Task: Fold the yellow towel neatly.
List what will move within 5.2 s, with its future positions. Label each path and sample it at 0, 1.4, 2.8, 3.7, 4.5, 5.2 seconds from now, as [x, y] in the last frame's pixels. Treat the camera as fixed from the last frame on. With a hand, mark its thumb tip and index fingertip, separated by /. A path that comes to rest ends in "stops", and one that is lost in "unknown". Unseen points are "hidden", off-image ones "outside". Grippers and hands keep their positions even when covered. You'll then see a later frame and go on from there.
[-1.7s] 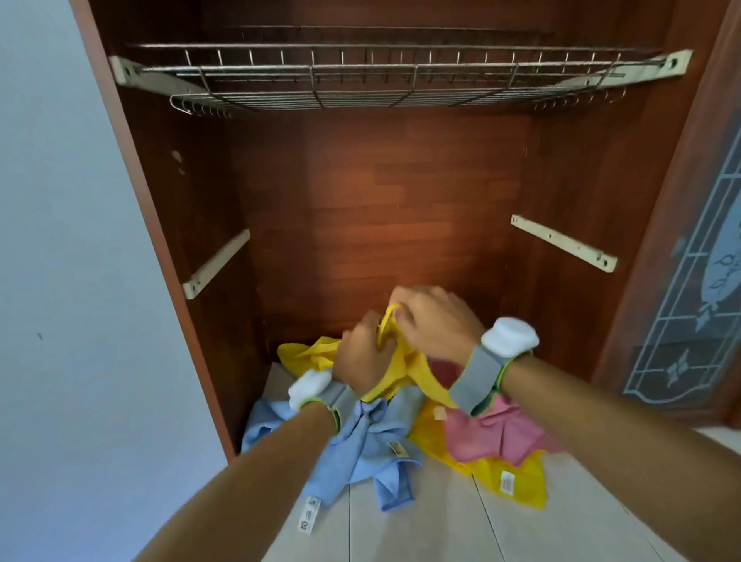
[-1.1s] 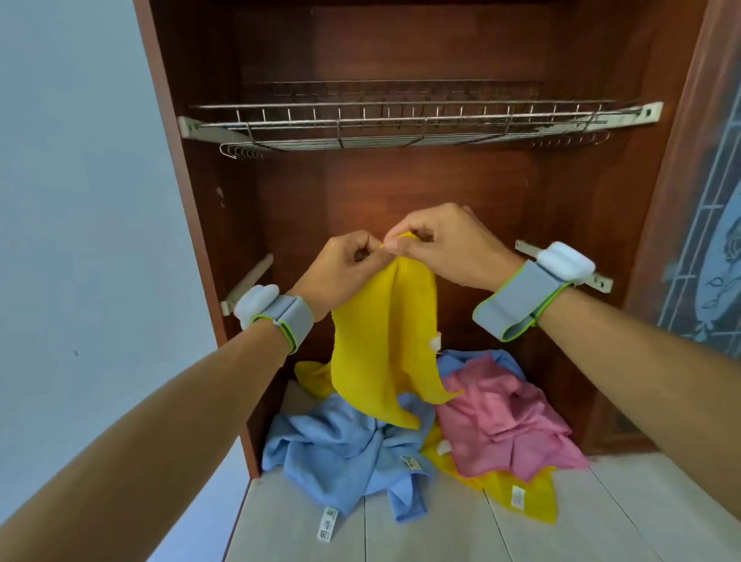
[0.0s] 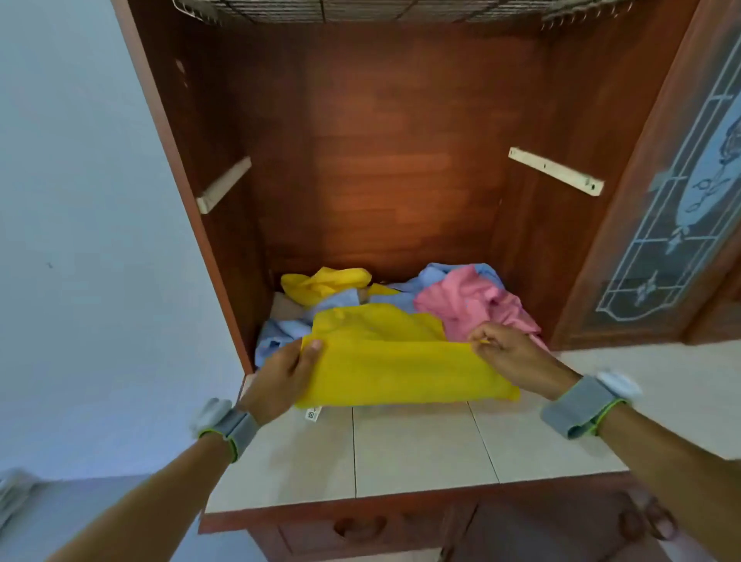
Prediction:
yellow towel: [394, 362] [393, 418] [383, 349] [368, 438] [370, 425] [345, 402]
left hand: [320, 341]/[320, 358] [331, 373]/[316, 378] [416, 430]/[417, 376] [339, 437]/[343, 454] [336, 404]/[304, 390] [416, 479]/[389, 404]
right hand: [476, 348]/[469, 350] [456, 372]/[459, 367] [437, 419]/[435, 413] [422, 450]/[423, 440] [405, 393]/[424, 390] [413, 405]/[404, 396]

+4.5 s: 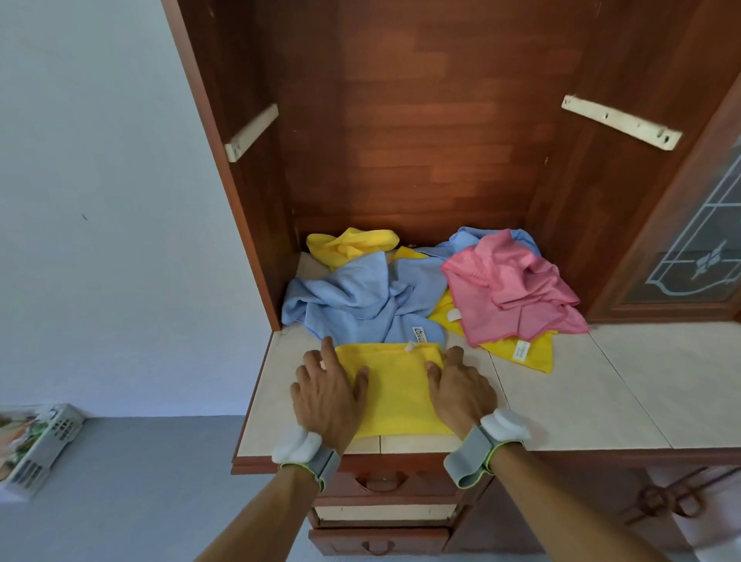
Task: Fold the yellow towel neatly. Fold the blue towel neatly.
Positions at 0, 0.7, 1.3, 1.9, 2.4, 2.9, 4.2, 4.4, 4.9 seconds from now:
yellow towel: [395, 388] [373, 365] [360, 413] [350, 412] [371, 408] [599, 351] [626, 359] stops
blue towel: [340, 301] [340, 301] [340, 301] [340, 301] [340, 301] [340, 301] [344, 304] [343, 302] [364, 292]
left hand: [362, 366]/[330, 351] [443, 442]/[417, 368] [345, 412]/[356, 400] [333, 372]/[306, 386] [354, 365]/[331, 377] [565, 332]/[552, 340] [443, 339]/[431, 334] [386, 368]/[363, 351] [320, 289]/[313, 303]
right hand: [432, 359]/[451, 358] [441, 371]/[432, 362] [395, 397]/[405, 389] [377, 367]/[394, 369] [401, 366]/[417, 364] [628, 324]/[626, 320] [475, 338]/[468, 331] [413, 354]/[405, 348] [447, 327]/[455, 305]

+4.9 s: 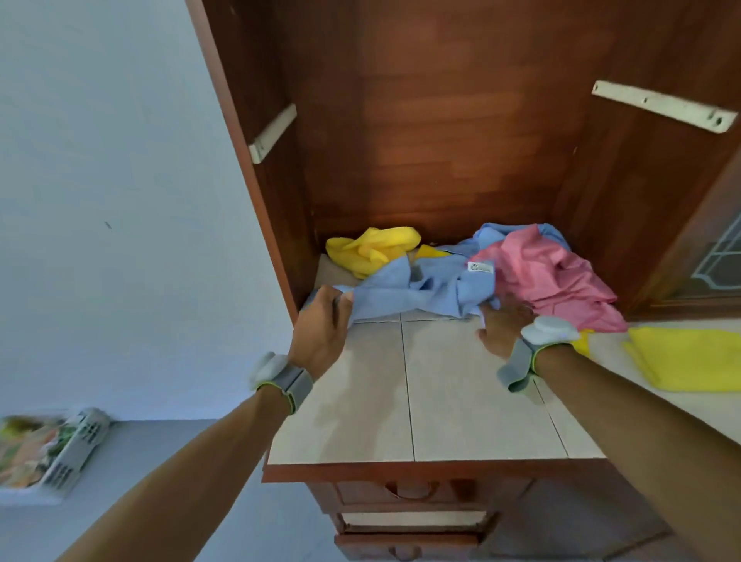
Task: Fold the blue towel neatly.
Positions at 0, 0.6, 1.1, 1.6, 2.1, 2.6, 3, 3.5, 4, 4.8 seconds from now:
blue towel: [388, 293] [427, 301] [427, 202] [408, 288] [433, 282] [430, 261] [443, 214] [438, 265] [438, 399] [432, 383]
left hand: [347, 292]/[340, 307] [408, 254]/[394, 232] [326, 170]/[326, 172] [388, 217]/[390, 217] [395, 218]/[392, 222] [367, 225]/[371, 224] [334, 181]/[334, 180] [353, 226]/[347, 248] [367, 388]/[357, 406] [361, 332]/[357, 326]
right hand: [477, 329]/[484, 305] [430, 149]/[432, 172] [573, 43]/[563, 90] [434, 170]/[430, 173] [430, 211]/[425, 212] [468, 146]/[466, 157] [521, 71]/[513, 86] [541, 228]/[545, 249] [515, 396]/[530, 413] [505, 329]/[512, 333]

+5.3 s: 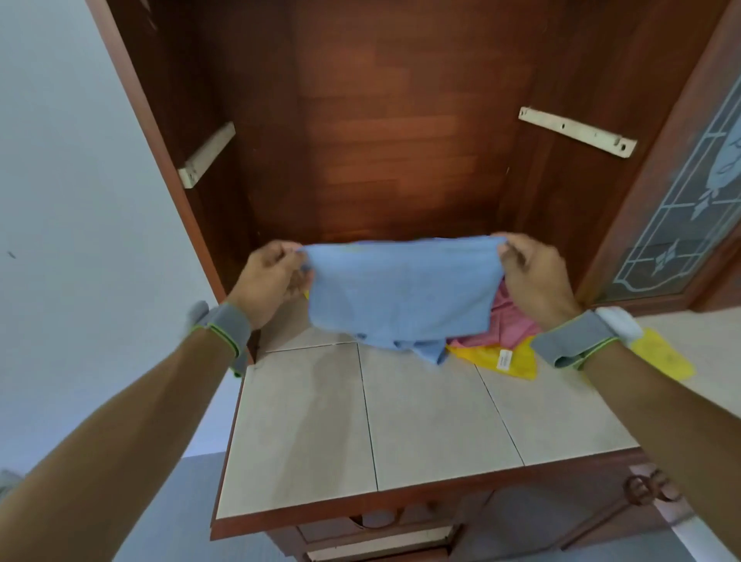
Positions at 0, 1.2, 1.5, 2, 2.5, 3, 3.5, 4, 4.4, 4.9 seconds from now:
blue towel: [403, 287] [358, 389] [345, 411] [339, 417] [338, 415] [349, 410] [318, 411] [320, 434] [310, 415] [318, 416]
left hand: [302, 254]/[303, 254] [362, 441]/[394, 430] [321, 450]/[350, 441] [298, 383]/[293, 417] [296, 386]/[280, 402] [365, 416]/[340, 374] [382, 452]/[374, 401] [303, 432]/[318, 420] [279, 386]/[270, 391] [291, 386]/[273, 398]
right hand: [504, 245]/[493, 238] [424, 464]/[412, 402] [434, 452]/[417, 454] [388, 367]/[400, 386] [378, 368]/[396, 362] [382, 375]/[401, 371] [390, 402]/[377, 387] [353, 413]/[370, 410] [337, 371]/[353, 370] [343, 384]/[363, 387]

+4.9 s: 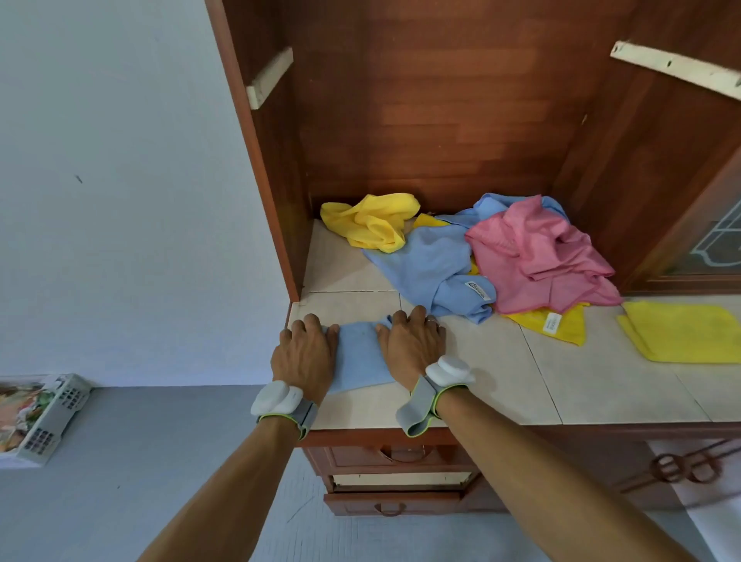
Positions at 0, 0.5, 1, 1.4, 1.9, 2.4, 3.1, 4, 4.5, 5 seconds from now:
blue towel: [359, 355] [500, 355] [605, 343] [604, 335] [596, 332] [626, 332] stops
blue towel: [433, 271] [433, 271] [433, 271] [433, 271] [429, 257] [449, 252] [468, 183] [451, 189] [439, 228] [441, 192]
left hand: [333, 325]/[315, 335] [472, 323]/[464, 321] [586, 317]/[561, 306] [564, 304]/[541, 291] [479, 299]/[465, 275] [464, 264]/[461, 258] [381, 121]/[390, 134] [482, 51]/[454, 78] [481, 43]/[455, 68] [362, 147]/[343, 168]
right hand: [382, 329]/[401, 334] [523, 321]/[527, 318] [623, 314]/[627, 311] [613, 307]/[617, 286] [593, 313]/[612, 292] [483, 292]/[488, 256] [550, 100]/[547, 126] [473, 110]/[471, 45] [450, 131]/[452, 134] [543, 58]/[548, 56]

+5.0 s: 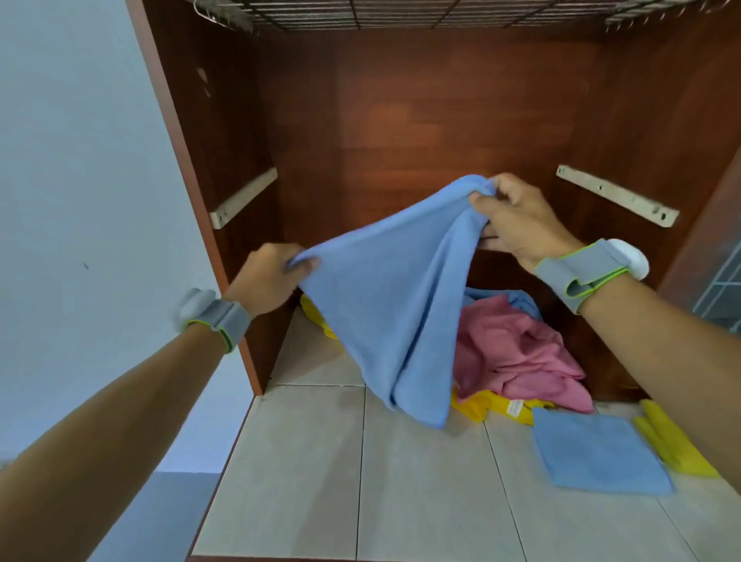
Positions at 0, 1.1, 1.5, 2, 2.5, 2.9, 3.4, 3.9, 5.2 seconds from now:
blue towel: [399, 295] [388, 460] [387, 445] [386, 446] [390, 324] [391, 398] [368, 416] [364, 471] [377, 442]
left hand: [318, 259]/[302, 276] [298, 406]/[290, 425] [313, 394]/[310, 386] [306, 394]/[310, 388] [293, 300]/[305, 291] [290, 392]/[305, 388] [397, 484]/[394, 469] [310, 500]/[319, 489] [388, 447]/[368, 401]
right hand: [471, 194]/[472, 193] [468, 406]/[484, 424] [448, 387]/[454, 383] [448, 392]/[454, 386] [466, 301]/[480, 301] [456, 463]/[468, 452] [401, 505]/[409, 486] [427, 520]/[441, 510] [409, 407]/[430, 413]

